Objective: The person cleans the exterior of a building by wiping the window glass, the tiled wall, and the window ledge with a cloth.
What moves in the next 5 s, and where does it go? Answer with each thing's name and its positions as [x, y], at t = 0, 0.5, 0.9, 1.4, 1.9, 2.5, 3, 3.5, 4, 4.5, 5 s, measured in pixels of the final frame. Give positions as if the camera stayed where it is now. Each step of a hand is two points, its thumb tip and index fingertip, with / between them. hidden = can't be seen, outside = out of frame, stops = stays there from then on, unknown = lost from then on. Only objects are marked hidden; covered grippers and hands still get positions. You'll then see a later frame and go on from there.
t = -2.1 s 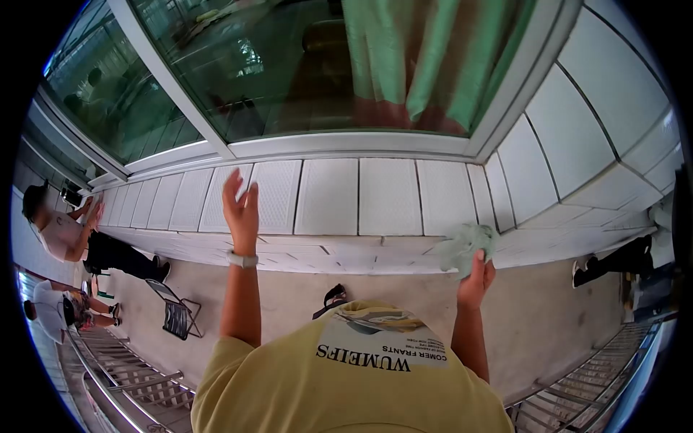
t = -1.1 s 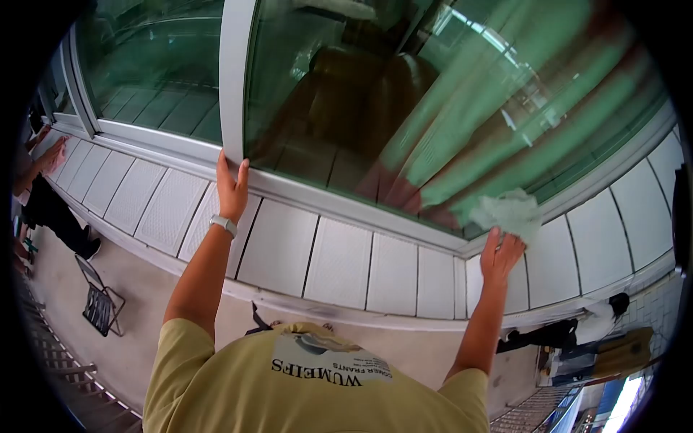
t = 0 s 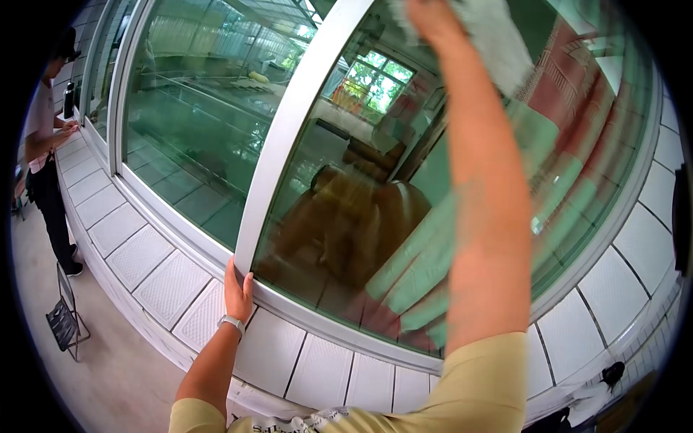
pale green cleaning cloth: [482, 35] [491, 61] [594, 165] [591, 202] [402, 127] [453, 272] [535, 283] [460, 196] [298, 242] [425, 321] [489, 322]
right hand: outside [463, 32]/[482, 34] [581, 155]/[581, 147] [580, 189]/[580, 182] [365, 130]/[374, 102] [444, 264]/[459, 238] [525, 267]/[531, 263] [438, 175]/[450, 159] [280, 235]/[286, 226] [417, 313]/[423, 297] [469, 314]/[479, 309]

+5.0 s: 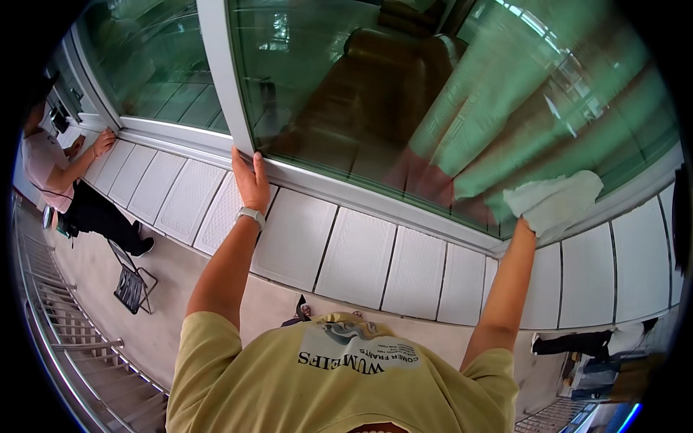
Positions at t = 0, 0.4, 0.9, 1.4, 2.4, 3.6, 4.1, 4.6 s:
pale green cleaning cloth: [556, 201] [472, 119] [289, 177] [474, 222] [300, 153] [502, 251] [483, 222] [550, 79]
right hand: [533, 186]/[545, 183] [432, 103]/[448, 91] [273, 166]/[273, 159] [456, 213]/[476, 185] [275, 148]/[274, 133] [505, 231]/[501, 225] [495, 205]/[509, 201] [507, 77]/[537, 54]

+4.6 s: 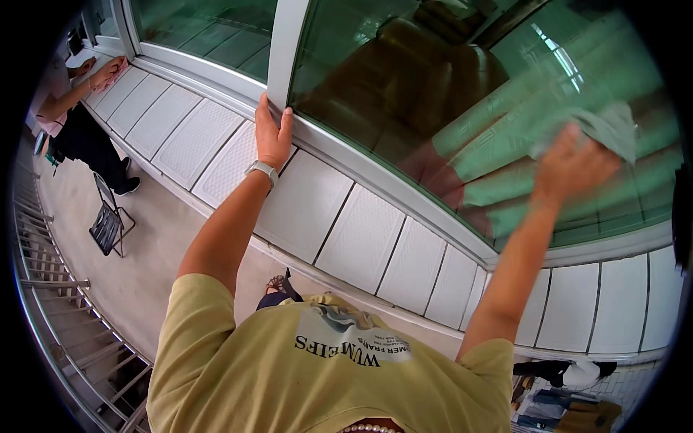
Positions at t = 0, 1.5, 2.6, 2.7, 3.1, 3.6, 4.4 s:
pale green cleaning cloth: [601, 132] [639, 208] hidden hidden hidden hidden hidden
right hand: [569, 117]/[597, 108] [638, 200]/[653, 202] unknown

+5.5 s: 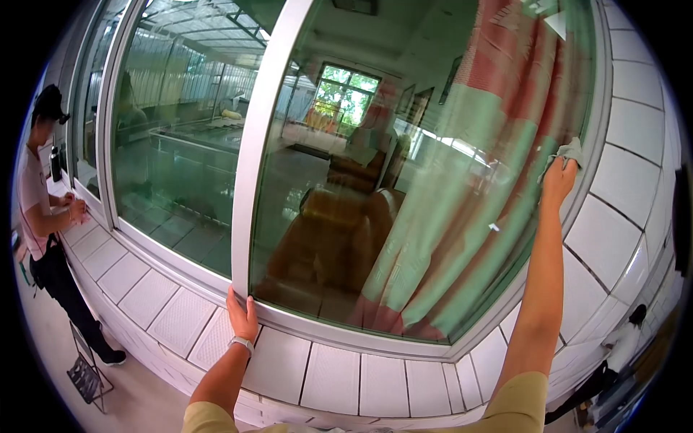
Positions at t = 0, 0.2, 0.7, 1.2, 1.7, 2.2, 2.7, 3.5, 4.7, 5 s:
pale green cleaning cloth: [565, 155] [550, 105] [317, 74] [323, 331] outside outside outside outside hidden outside
left hand: [248, 297]/[231, 283] [249, 297]/[231, 283] [249, 296]/[232, 282] [252, 295]/[234, 283] [292, 366]/[290, 352] outside outside outside outside outside
right hand: [560, 154]/[568, 143] [535, 108]/[541, 103] [315, 106]/[304, 96] [332, 338]/[326, 336] outside outside outside outside unknown

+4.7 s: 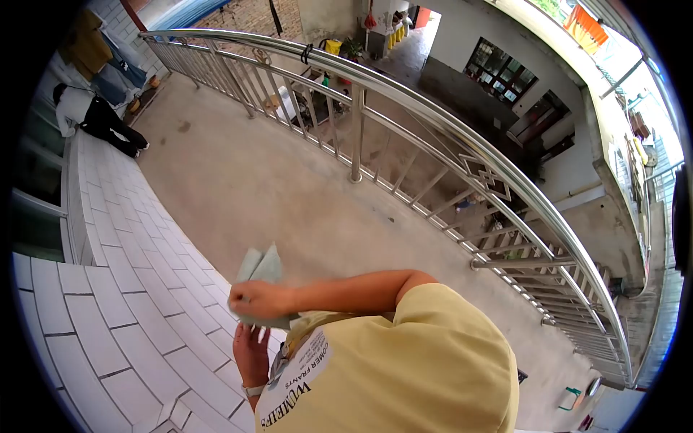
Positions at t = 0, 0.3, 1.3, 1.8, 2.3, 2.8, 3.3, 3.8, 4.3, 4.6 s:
pale green cleaning cloth: [263, 284] [249, 330] [231, 352] [233, 352] [230, 351] [232, 349] [236, 349] [239, 347] [244, 349] [246, 350]
left hand: [244, 324]/[247, 312] [239, 336]/[241, 319] [223, 356]/[212, 340] [237, 349]/[215, 339] [210, 357]/[213, 335] [233, 346]/[218, 332] [215, 353]/[219, 330] [221, 349]/[222, 330] [225, 353]/[224, 339] [236, 346]/[227, 335]
right hand: [235, 306]/[236, 306] [256, 375]/[254, 372] [242, 341]/[237, 330] [253, 341]/[249, 337] [249, 338]/[247, 335] [252, 333]/[250, 331] [255, 333]/[254, 329] [258, 328]/[256, 326] [260, 330]/[259, 329] [263, 333]/[263, 332]

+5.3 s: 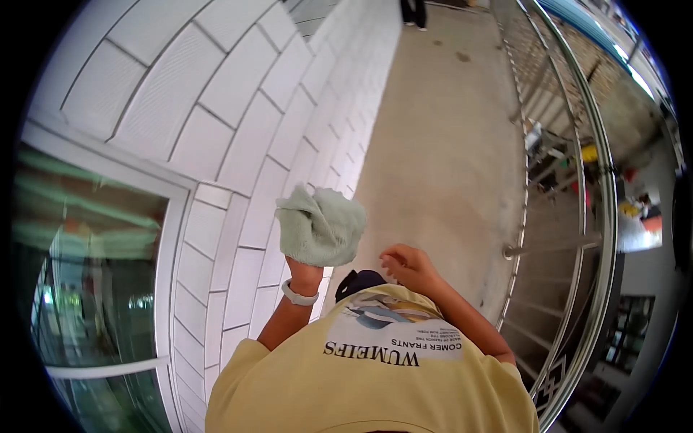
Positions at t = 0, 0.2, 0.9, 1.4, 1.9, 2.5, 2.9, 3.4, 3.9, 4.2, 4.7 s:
pale green cleaning cloth: [321, 225] [264, 219] [211, 183] [154, 142] hidden hidden hidden hidden hidden hidden [273, 10]
left hand: [294, 225]/[295, 203] [251, 236]/[243, 208] [195, 176]/[192, 168] [152, 126]/[136, 136] unknown
right hand: [384, 254]/[382, 255] [372, 252]/[371, 254] [298, 204]/[301, 209] [322, 139]/[324, 144] [378, 101]/[378, 106] [400, 84]/[398, 88] [395, 62]/[394, 67] [398, 53]/[397, 57] [427, 39]/[427, 43] [435, 39]/[434, 43] [423, 39]/[422, 44]

